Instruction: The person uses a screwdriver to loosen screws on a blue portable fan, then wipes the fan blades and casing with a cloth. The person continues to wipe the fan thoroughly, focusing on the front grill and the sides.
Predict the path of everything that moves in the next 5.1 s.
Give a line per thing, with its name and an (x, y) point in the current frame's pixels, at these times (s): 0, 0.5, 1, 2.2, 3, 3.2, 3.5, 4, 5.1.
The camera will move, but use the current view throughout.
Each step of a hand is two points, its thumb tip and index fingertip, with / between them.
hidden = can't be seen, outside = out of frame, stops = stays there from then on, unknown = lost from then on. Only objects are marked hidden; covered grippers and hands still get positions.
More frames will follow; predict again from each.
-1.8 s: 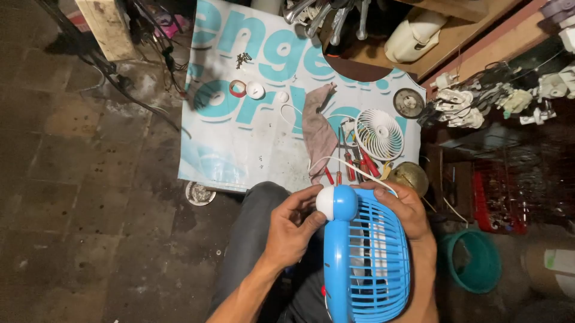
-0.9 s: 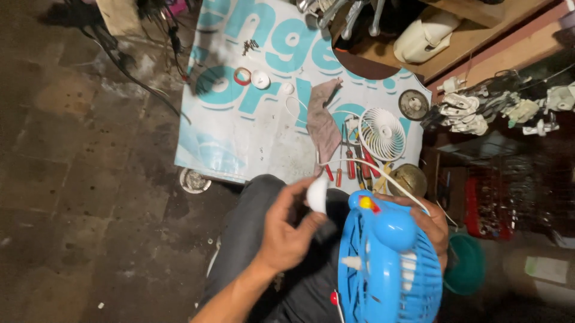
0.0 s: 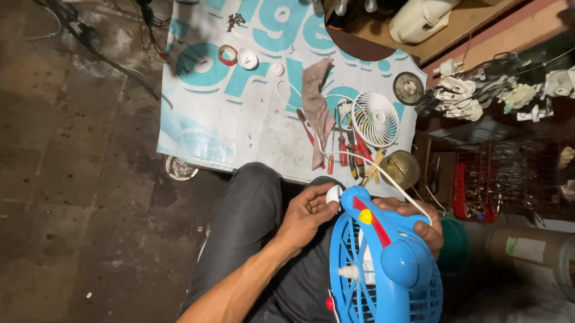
blue portable fan: (385, 265) (378, 267) (354, 266) (291, 266) (285, 244) (285, 244) (285, 244) (285, 244) (290, 251)
left hand: (335, 207)/(334, 186) (343, 204)/(333, 187) (332, 201)/(336, 189) (241, 219)/(296, 196) (287, 198)/(303, 188) (288, 199)/(304, 188) stops
right hand: (418, 223)/(400, 211) (407, 229)/(386, 215) (372, 242)/(356, 223) (283, 243)/(285, 208) (252, 137)/(251, 137) (251, 144)/(252, 144) (250, 144)/(254, 143) (256, 138)/(257, 138) (302, 138)/(300, 135)

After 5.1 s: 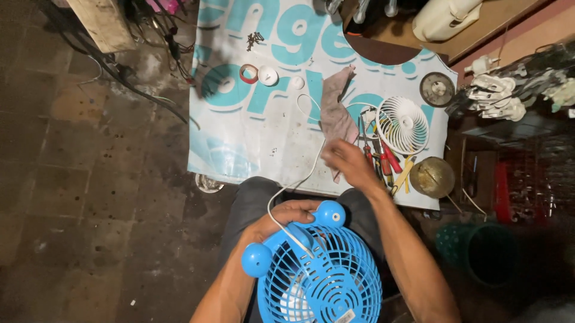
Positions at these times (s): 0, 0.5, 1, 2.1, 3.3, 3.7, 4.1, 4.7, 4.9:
thin red-handled screwdriver: (357, 164) (357, 164) (357, 164) (357, 164) (397, 247) (385, 245) (385, 246) (378, 246) (380, 250)
right hand: (324, 155)/(322, 152) (344, 223)/(343, 220) (340, 221)/(339, 220) (352, 178)/(362, 175) (424, 267)/(434, 253) (395, 258)/(403, 246) (380, 260)/(411, 249) (379, 254)/(407, 259) (387, 262)/(416, 264)

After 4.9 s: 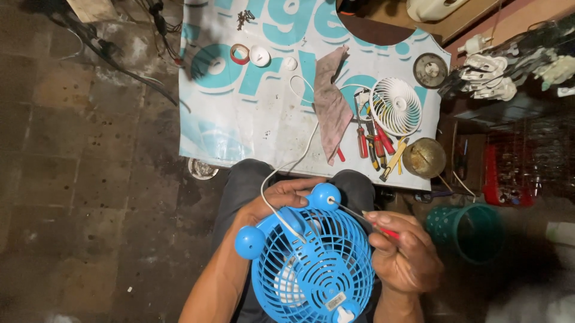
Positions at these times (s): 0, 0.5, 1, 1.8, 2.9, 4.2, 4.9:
blue portable fan: (311, 262) (312, 261) (313, 261) (312, 262) (307, 207) stops
thin red-handled screwdriver: (373, 224) (385, 223) (391, 225) (379, 224) (389, 151) (383, 139) (381, 149)
left hand: (306, 205)/(326, 182) (306, 205)/(325, 180) (307, 206)/(324, 180) (308, 205)/(326, 182) (293, 154)/(311, 129) (296, 155)/(313, 131) (298, 154)/(314, 130)
right hand: (379, 234)/(407, 234) (403, 242)/(405, 230) (405, 249)/(432, 247) (370, 230)/(406, 229) (368, 164)/(384, 152) (363, 166)/(376, 156) (374, 165)/(385, 149)

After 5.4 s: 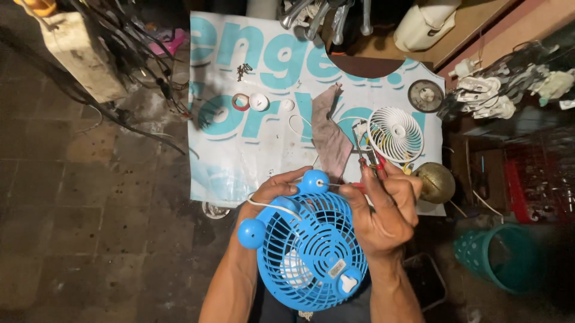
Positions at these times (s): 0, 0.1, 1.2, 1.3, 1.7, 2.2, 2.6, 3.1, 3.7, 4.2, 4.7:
thin red-handled screwdriver: (350, 186) (349, 185) (348, 186) (344, 187) (344, 184) (343, 188) (334, 187) (333, 187) (326, 188) (334, 186) (333, 190)
right hand: (345, 185)/(364, 170) (354, 188)/(363, 169) (354, 181)/(367, 169) (350, 183)/(361, 168) (351, 181)/(358, 161) (354, 185)/(361, 177) (341, 182)/(361, 185) (344, 187)/(378, 181) (342, 189)/(368, 191) (349, 193)/(369, 193) (345, 197)/(367, 200)

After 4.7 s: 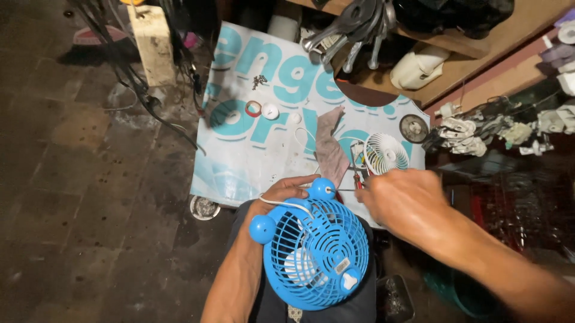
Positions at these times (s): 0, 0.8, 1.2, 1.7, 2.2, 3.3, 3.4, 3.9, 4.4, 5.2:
blue portable fan: (314, 251) (313, 234) (303, 211) (316, 226) (319, 245) (375, 234) (377, 234) (377, 233) (377, 237) (333, 233)
white dome cap: (270, 111) (270, 111) (270, 109) (285, 163) (295, 173) (320, 197) (321, 200) (330, 201) (337, 200) (291, 185)
thin red-handled screwdriver: (352, 190) (322, 171) stops
left hand: (306, 195)/(319, 176) (307, 193)/(314, 173) (304, 181)/(312, 170) (278, 160)/(285, 152) (291, 164)/(294, 169) (318, 217)/(313, 180) (319, 220)/(317, 184) (335, 223)/(330, 188) (339, 217)/(337, 199) (292, 197)/(289, 179)
right hand: (361, 197)/(378, 203) (336, 164)/(340, 169) (277, 112)/(279, 107) (301, 166)/(292, 166) (310, 200)/(304, 185) (372, 177)/(369, 168) (374, 176)/(371, 168) (376, 174)/(373, 166) (379, 174)/(376, 166) (355, 180)/(359, 171)

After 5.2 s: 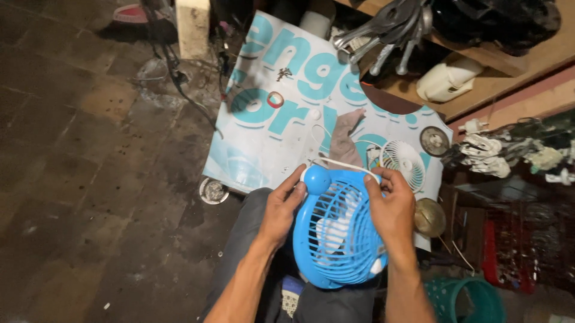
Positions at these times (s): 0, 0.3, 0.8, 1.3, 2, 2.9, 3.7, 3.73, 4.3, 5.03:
blue portable fan: (340, 228) (328, 232) (328, 226) (328, 226) (334, 237) (333, 238) (329, 244) (329, 244) (331, 240) (328, 238)
thin red-handled screwdriver: (335, 170) (335, 170) (335, 170) (335, 170) (335, 170) (335, 170) (335, 170) (335, 170) (364, 168) (340, 205)
left hand: (304, 186)/(303, 169) (300, 202)/(291, 179) (286, 211)/(277, 198) (283, 210)/(275, 199) (296, 203)/(288, 182) (298, 206)/(287, 182) (283, 222)/(271, 203) (282, 223)/(270, 203) (287, 216)/(277, 196) (289, 217)/(280, 193)
right hand: (370, 178)/(374, 170) (337, 189)/(344, 178) (294, 164)/(289, 164) (286, 166)/(285, 166) (302, 184)/(306, 183) (293, 189)/(301, 189) (373, 180)/(375, 179) (370, 182)/(372, 181) (375, 175)/(379, 170) (360, 214)/(366, 199)

